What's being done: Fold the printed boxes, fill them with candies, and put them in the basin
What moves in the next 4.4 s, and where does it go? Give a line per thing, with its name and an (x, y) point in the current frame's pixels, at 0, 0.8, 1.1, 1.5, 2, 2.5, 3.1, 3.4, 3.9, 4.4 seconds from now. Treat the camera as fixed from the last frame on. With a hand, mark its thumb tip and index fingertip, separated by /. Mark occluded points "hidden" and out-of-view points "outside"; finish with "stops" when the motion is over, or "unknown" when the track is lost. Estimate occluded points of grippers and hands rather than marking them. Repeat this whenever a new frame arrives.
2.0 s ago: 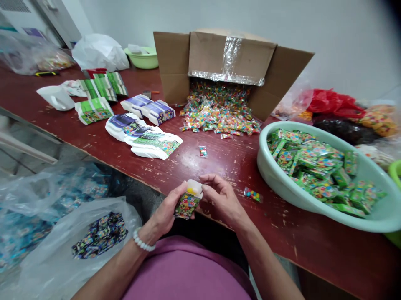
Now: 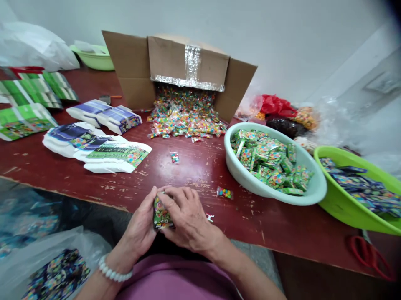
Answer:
green printed candy box: hidden hidden hidden (151, 187) (148, 186) (149, 198) (152, 207) (146, 215) (153, 220) (157, 207)
left hand: (161, 191)/(172, 188) (135, 164)/(127, 158) (134, 167)/(128, 159) (149, 192)/(149, 190) (139, 184)/(141, 179) (142, 195)/(146, 199) (155, 213)/(159, 210) (158, 225)/(165, 215) (163, 237)/(172, 217) (172, 216)/(171, 211)
right hand: (160, 226)/(155, 194) (201, 192)/(202, 177) (187, 199)/(185, 187) (163, 190)/(161, 179) (163, 187)/(165, 174) (155, 193)/(155, 188) (161, 200)/(163, 203) (158, 213)/(155, 211) (168, 233)/(151, 193) (163, 212)/(166, 190)

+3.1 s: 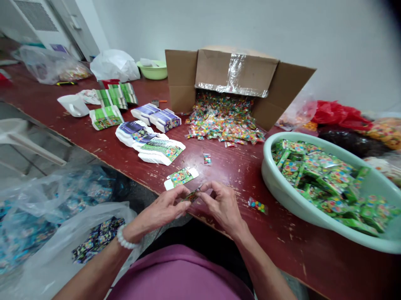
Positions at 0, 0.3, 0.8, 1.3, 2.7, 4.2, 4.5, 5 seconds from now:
green printed candy box: (190, 197) (185, 203) (191, 208) (194, 198) (192, 212) (155, 253) (172, 214) (189, 212)
small candy packet: (207, 158) (207, 158) (207, 158) (207, 158) (207, 158) hidden (198, 191) (200, 198)
left hand: (192, 203)/(194, 201) (194, 214)/(198, 207) (198, 227)/(204, 212) (207, 210)/(205, 206) (194, 189)/(203, 194) (153, 255)/(162, 240) (177, 217)/(181, 207) (193, 219)/(198, 205)
right hand: (199, 193)/(200, 196) (195, 204)/(193, 202) (202, 224)/(192, 185) (200, 204)/(202, 185) unknown

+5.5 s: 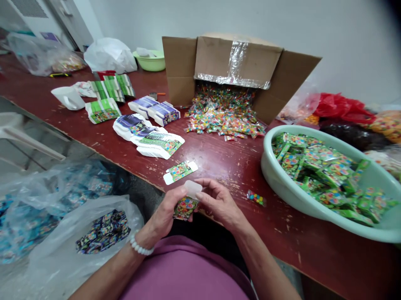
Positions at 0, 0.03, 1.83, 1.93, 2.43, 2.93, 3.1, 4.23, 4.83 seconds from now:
green printed candy box: (180, 172) (180, 172) (179, 173) (180, 175) (194, 208) (202, 198) (203, 201) (194, 207) (194, 200)
left hand: (189, 186)/(198, 194) (190, 188)/(199, 194) (184, 173)/(176, 167) (188, 174)/(178, 170) (202, 212)/(210, 218) (219, 218)/(213, 225) (218, 220)/(212, 225) (205, 224)/(205, 223) (210, 210)/(207, 210)
right hand: (196, 194)/(193, 185) (195, 195)/(192, 187) (271, 167)/(267, 164) (230, 180)/(228, 171) (208, 187)/(207, 180) (209, 197)/(211, 187) (213, 198)/(211, 194) (206, 204)/(207, 204) (200, 197)/(201, 190)

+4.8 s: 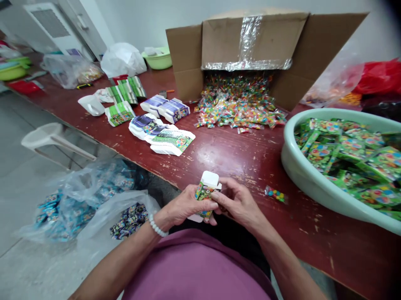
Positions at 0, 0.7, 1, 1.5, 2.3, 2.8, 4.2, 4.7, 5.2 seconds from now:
green printed candy box: (206, 196) (209, 199) (207, 204) (203, 202) (203, 194) (193, 186) (192, 175) (201, 191) (199, 192)
left hand: (221, 206)/(219, 206) (209, 192)/(208, 180) (208, 192)/(209, 190) (203, 180)/(216, 186) (208, 179)/(217, 181) (200, 168)/(209, 170) (194, 174)/(183, 172) (208, 188)/(210, 182) (206, 177)/(209, 181)
right hand: (211, 193)/(212, 185) (218, 185)/(216, 184) (214, 190)/(216, 180) (212, 189)/(212, 192) (211, 182)/(208, 183) (200, 175)/(198, 180) (215, 169)/(216, 161) (213, 179)/(208, 179) (207, 183)/(207, 178)

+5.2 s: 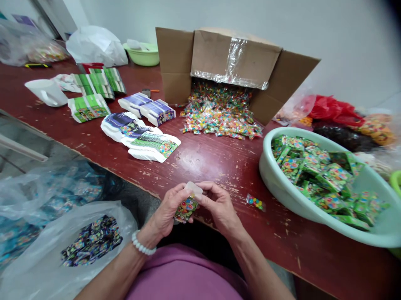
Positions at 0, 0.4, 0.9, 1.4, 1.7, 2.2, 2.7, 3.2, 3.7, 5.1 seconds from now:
green printed candy box: hidden hidden hidden hidden hidden hidden hidden hidden (174, 164) (202, 159)
handful of candy packets: hidden hidden hidden hidden hidden hidden (200, 122) (203, 135) (216, 148) (216, 148)
left hand: (195, 190)/(197, 193) (194, 186)/(202, 189) (197, 187)/(207, 190) (192, 187)/(196, 185) (193, 182)/(200, 184) (166, 155)/(157, 149) (163, 156)/(155, 148) (158, 153)/(158, 150) (167, 165)/(166, 166) (176, 182)/(175, 176)
right hand: (196, 197)/(196, 191) (200, 196)/(198, 198) (198, 197)/(200, 198) (184, 222)/(189, 188) (197, 215)/(193, 184) (281, 171)/(323, 148) (199, 121)/(204, 112) (197, 129)/(203, 125) (190, 153)/(190, 147) (217, 154)/(212, 158)

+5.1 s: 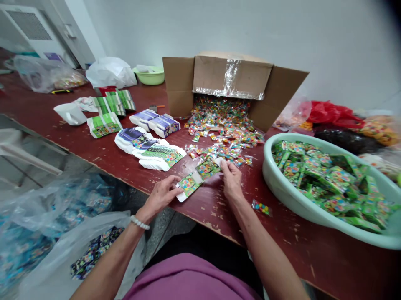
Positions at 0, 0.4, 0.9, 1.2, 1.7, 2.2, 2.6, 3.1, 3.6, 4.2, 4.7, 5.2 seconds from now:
green printed candy box: (207, 167) (194, 207) (196, 211) (198, 212) (198, 220) (199, 221) (200, 225) (198, 226) (206, 212) (204, 216) (200, 225) (200, 221)
left hand: (184, 189)/(183, 183) (192, 195)/(208, 204) (197, 216)/(215, 209) (200, 214)/(217, 206) (203, 214)/(206, 231) (207, 211)/(208, 234) (208, 212)/(208, 234) (216, 236)/(210, 232) (212, 213)/(209, 208) (204, 209)/(203, 197) (204, 209)/(195, 194) (202, 198)/(211, 197)
right hand: (221, 161)/(216, 165) (204, 180)/(201, 183) (207, 190)/(213, 171) (204, 203)/(204, 192) (207, 212)/(204, 205) (210, 211)/(209, 208) (212, 214)/(212, 215) (209, 221)/(212, 217) (213, 203)/(214, 212) (212, 203)/(209, 198) (209, 207)/(209, 209) (206, 207)/(208, 208)

